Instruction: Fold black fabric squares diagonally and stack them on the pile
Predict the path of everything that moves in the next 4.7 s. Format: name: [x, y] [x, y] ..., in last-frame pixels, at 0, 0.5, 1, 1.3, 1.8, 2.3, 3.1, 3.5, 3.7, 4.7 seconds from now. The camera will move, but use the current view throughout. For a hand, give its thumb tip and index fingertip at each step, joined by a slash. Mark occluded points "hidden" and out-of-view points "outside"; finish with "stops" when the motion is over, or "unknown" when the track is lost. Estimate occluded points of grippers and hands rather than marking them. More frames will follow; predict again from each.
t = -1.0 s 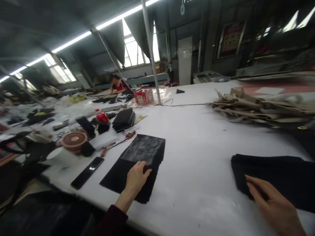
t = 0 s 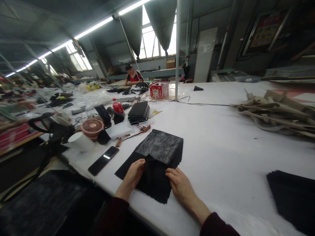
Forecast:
black fabric piece: [150, 178] [175, 198] [217, 229] [220, 234] [217, 229] [213, 224] [210, 216] [208, 215] [210, 219] [214, 220]
right hand: [173, 177]/[164, 177] [171, 177]/[167, 177] [220, 192]/[218, 201] [215, 192]/[212, 192] [214, 191]/[207, 184] [214, 195]/[205, 183] [212, 195]/[204, 183] [213, 195]/[204, 184] [214, 196]/[204, 184] [219, 192]/[212, 186]

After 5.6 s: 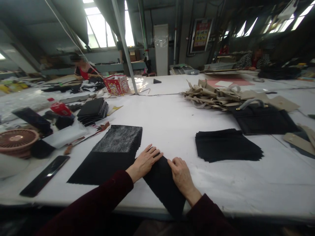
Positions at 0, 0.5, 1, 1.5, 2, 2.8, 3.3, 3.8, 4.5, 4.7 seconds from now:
left hand: [154, 160]/[164, 154] [157, 163]/[166, 157] [160, 164]/[171, 159] [161, 166]/[173, 162] [165, 169]/[177, 166] [168, 173]/[183, 169] [169, 174]/[183, 170] [158, 166]/[167, 158] [185, 178]/[184, 174] [184, 178]/[184, 177]
right hand: [172, 165]/[168, 163] [176, 168]/[171, 165] [182, 173]/[176, 170] [185, 177]/[179, 171] [188, 179]/[181, 173] [193, 184]/[186, 176] [199, 180]/[189, 170] [182, 179]/[176, 169] [201, 187]/[198, 177] [199, 187]/[198, 175]

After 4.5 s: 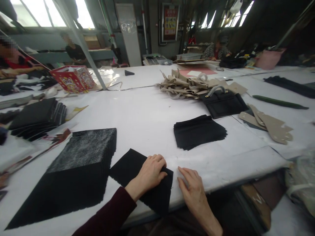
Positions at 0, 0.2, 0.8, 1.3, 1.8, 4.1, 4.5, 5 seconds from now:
black fabric piece: [144, 180] [144, 179] [150, 179] [151, 180] [184, 174] [199, 132] stops
black fabric piece: [66, 194] [66, 194] [66, 194] [66, 194] [66, 194] [66, 192] [62, 195] [55, 202]
left hand: [166, 173]/[166, 169] [166, 173]/[165, 172] [163, 171]/[165, 175] [166, 174]/[169, 180] [166, 159]/[165, 164] [87, 176]/[90, 177] [80, 178]/[85, 176] unknown
right hand: [182, 178]/[178, 168] [180, 178]/[178, 167] [180, 179]/[173, 177] [177, 183]/[174, 174] [206, 155]/[204, 162] [145, 154]/[145, 150] [99, 176]/[91, 178] [97, 174]/[92, 175]

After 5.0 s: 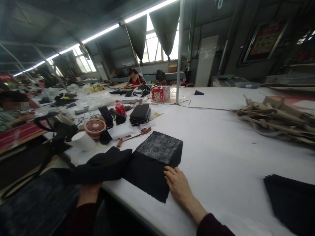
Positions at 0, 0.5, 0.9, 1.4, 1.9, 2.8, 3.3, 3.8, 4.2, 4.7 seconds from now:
black fabric piece: [148, 184] [153, 196] outside [234, 234] [228, 221] [224, 214] [227, 221] [225, 226] outside outside
right hand: [167, 176]/[163, 174] [195, 174]/[188, 178] [222, 196]/[220, 201] [217, 190]/[211, 187] [215, 193]/[208, 186] [213, 193]/[207, 185] [209, 186]/[204, 181] [215, 192]/[208, 184] [219, 198]/[213, 190] [228, 210]/[221, 199]

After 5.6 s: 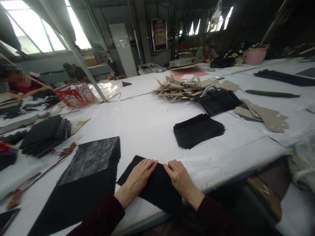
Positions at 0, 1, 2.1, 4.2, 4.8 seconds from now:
black fabric piece: [155, 186] [151, 186] [152, 186] [187, 134] [187, 134]
black fabric piece: [78, 203] [78, 203] [78, 203] [83, 202] [83, 200]
left hand: [149, 171]/[160, 163] [159, 175]/[171, 165] [158, 177]/[174, 168] [98, 180]/[100, 182] [90, 180]/[97, 180]
right hand: [169, 170]/[163, 166] [178, 173]/[174, 168] [182, 176]/[175, 167] [177, 129]/[174, 126] [111, 176]/[101, 182]

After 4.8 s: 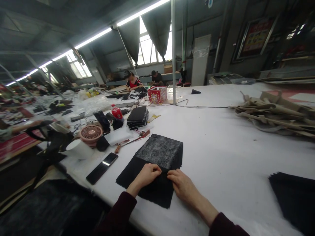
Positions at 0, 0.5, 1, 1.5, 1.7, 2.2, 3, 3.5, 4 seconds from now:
left hand: [159, 172]/[162, 174] [161, 182]/[162, 185] [156, 177]/[160, 177] [157, 178]/[160, 178] [156, 177]/[160, 178] [159, 178]/[161, 178] [160, 178]/[162, 179] [158, 177]/[161, 178] [152, 169]/[155, 170]
right hand: [175, 181]/[166, 180] [178, 183]/[168, 179] [174, 182]/[169, 181] [168, 178]/[166, 182] [169, 180]/[167, 184] [168, 180]/[166, 185] [169, 180]/[166, 185] [169, 177]/[167, 183] [171, 179]/[170, 182]

